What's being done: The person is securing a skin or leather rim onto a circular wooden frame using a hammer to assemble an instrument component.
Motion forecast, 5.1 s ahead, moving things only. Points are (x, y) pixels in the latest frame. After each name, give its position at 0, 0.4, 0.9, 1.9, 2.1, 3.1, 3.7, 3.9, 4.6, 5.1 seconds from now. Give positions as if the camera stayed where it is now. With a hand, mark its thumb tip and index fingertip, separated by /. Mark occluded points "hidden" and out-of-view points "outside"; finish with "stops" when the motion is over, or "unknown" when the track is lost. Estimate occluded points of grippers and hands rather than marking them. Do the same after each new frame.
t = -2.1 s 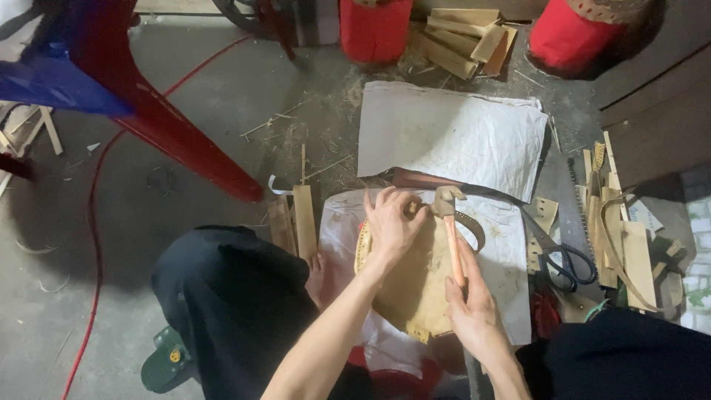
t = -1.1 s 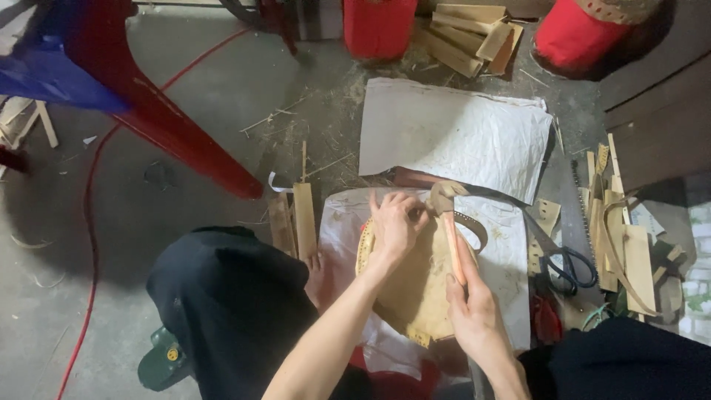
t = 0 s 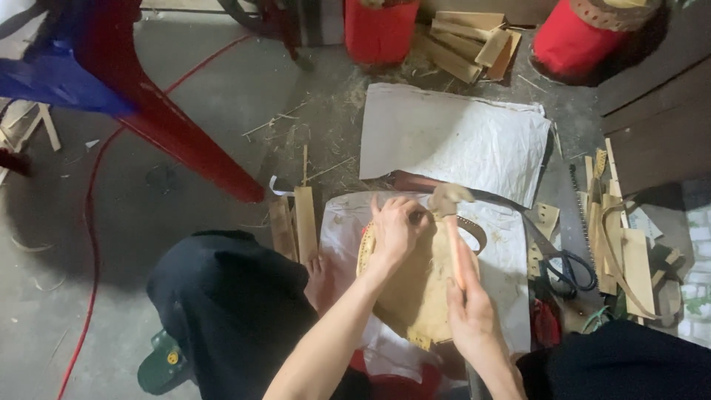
right hand: (453, 285)/(462, 243) (461, 288)/(470, 246) (456, 288)/(464, 248) (457, 283)/(464, 243) (460, 284)/(469, 244) (463, 279)/(473, 234) (463, 283)/(474, 235) (468, 284)/(478, 238) (453, 281)/(459, 231) (460, 279)/(466, 236)

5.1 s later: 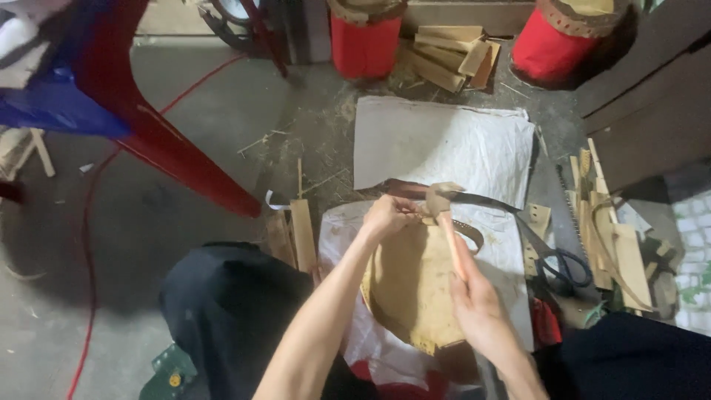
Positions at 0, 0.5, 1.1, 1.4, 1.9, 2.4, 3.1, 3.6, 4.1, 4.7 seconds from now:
claw hammer with wooden handle: (453, 250) (461, 243) (464, 258) (462, 261) (458, 254) (453, 251) (457, 255) (464, 261) (465, 260) (540, 297)
left hand: (418, 217)/(420, 216) (420, 217)/(421, 213) (419, 216)/(421, 211) (422, 219)/(420, 214) (421, 218)/(420, 216) (419, 218)/(420, 217) (419, 219)/(422, 220) (418, 219)/(420, 218) (413, 216)/(412, 207) (382, 201)/(388, 204)
right hand: (456, 277)/(459, 235) (464, 280)/(469, 231) (464, 286)/(469, 249) (462, 287)/(467, 249) (458, 283)/(463, 242) (453, 282)/(459, 242) (455, 283)/(460, 241) (463, 289)/(469, 251) (464, 289)/(467, 250) (522, 303)/(539, 272)

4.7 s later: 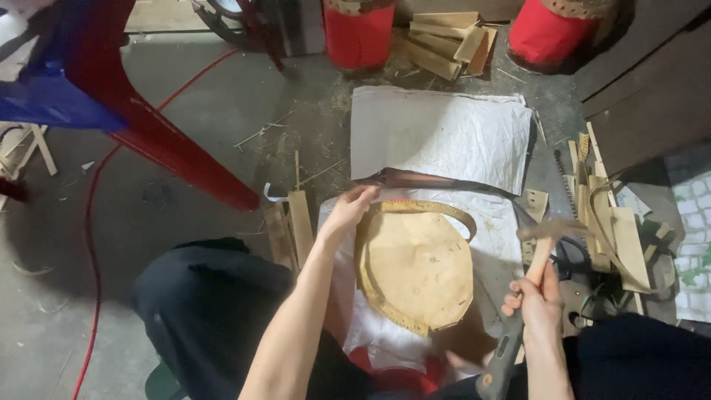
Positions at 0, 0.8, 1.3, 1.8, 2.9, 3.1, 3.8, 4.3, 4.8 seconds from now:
claw hammer with wooden handle: (533, 278) (534, 293) (526, 292) (532, 287) (445, 225) (441, 226) (442, 232) (443, 234) (447, 228)
left hand: (373, 187)/(381, 191) (396, 211)/(398, 198) (397, 207)/(399, 196) (410, 206)/(411, 196) (406, 203)/(413, 196) (406, 204)/(412, 198) (404, 202)/(411, 198) (407, 202)/(412, 200) (410, 203)/(413, 200)
right hand: (516, 284)/(532, 253) (521, 293)/(537, 280) (513, 291)/(525, 278) (517, 289)/(538, 268) (443, 247)/(449, 209) (437, 244)/(443, 209) (439, 252)/(442, 214) (441, 251)/(447, 217) (445, 247)/(453, 210)

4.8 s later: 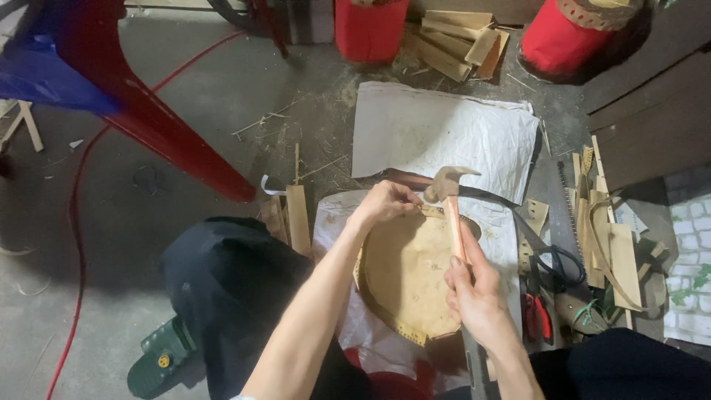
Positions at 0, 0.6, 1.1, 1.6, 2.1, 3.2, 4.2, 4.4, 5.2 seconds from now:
claw hammer with wooden handle: (457, 242) (455, 240) (456, 234) (466, 244) (473, 273) (472, 275) (449, 250) (445, 251) (452, 251)
right hand: (454, 262)/(464, 223) (453, 263)/(461, 223) (454, 256)/(460, 216) (465, 274)/(474, 229) (472, 299)/(480, 261) (468, 300)/(476, 261) (446, 280)/(454, 237) (446, 278)/(450, 240) (448, 280)/(459, 236)

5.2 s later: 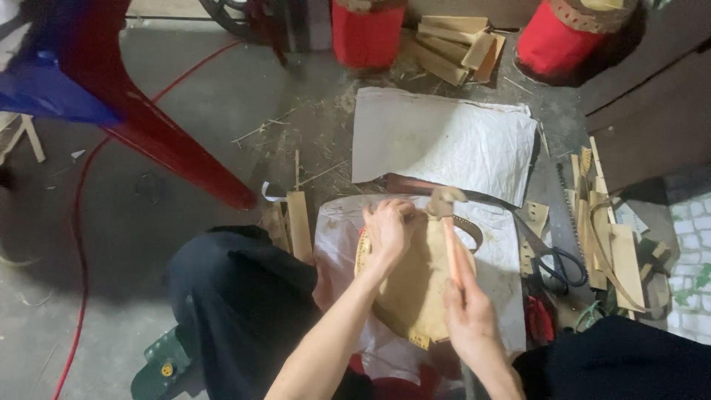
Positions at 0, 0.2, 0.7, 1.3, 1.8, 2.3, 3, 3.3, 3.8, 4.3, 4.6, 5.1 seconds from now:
right hand: (451, 284)/(460, 239) (457, 288)/(469, 248) (445, 289)/(451, 253) (453, 295)/(464, 260) (449, 299)/(455, 263) (448, 295)/(455, 260) (445, 286)/(452, 250) (447, 280)/(455, 243) (451, 285)/(459, 251) (444, 284)/(451, 253) stops

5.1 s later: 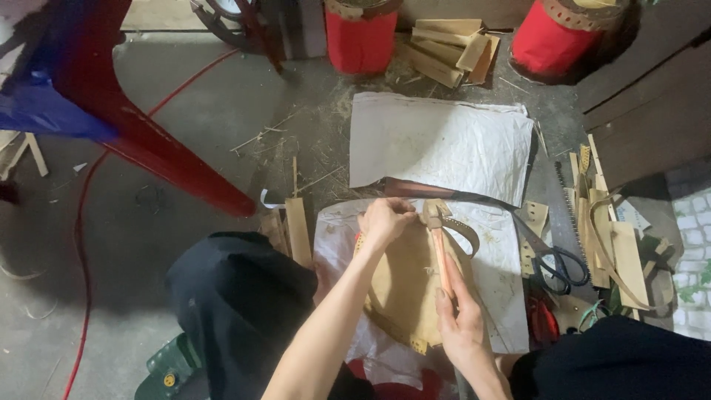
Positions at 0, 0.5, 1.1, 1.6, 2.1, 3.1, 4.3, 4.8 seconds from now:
claw hammer with wooden handle: (442, 263) (443, 265) (451, 256) (442, 259) (446, 257) (451, 267) (588, 307) (628, 329)
right hand: (442, 290)/(448, 257) (442, 291)/(447, 259) (447, 284)/(458, 249) (442, 286)/(447, 250) (446, 287)/(452, 247) (449, 293)/(456, 252) (572, 334)/(561, 357) (625, 344)/(603, 365)

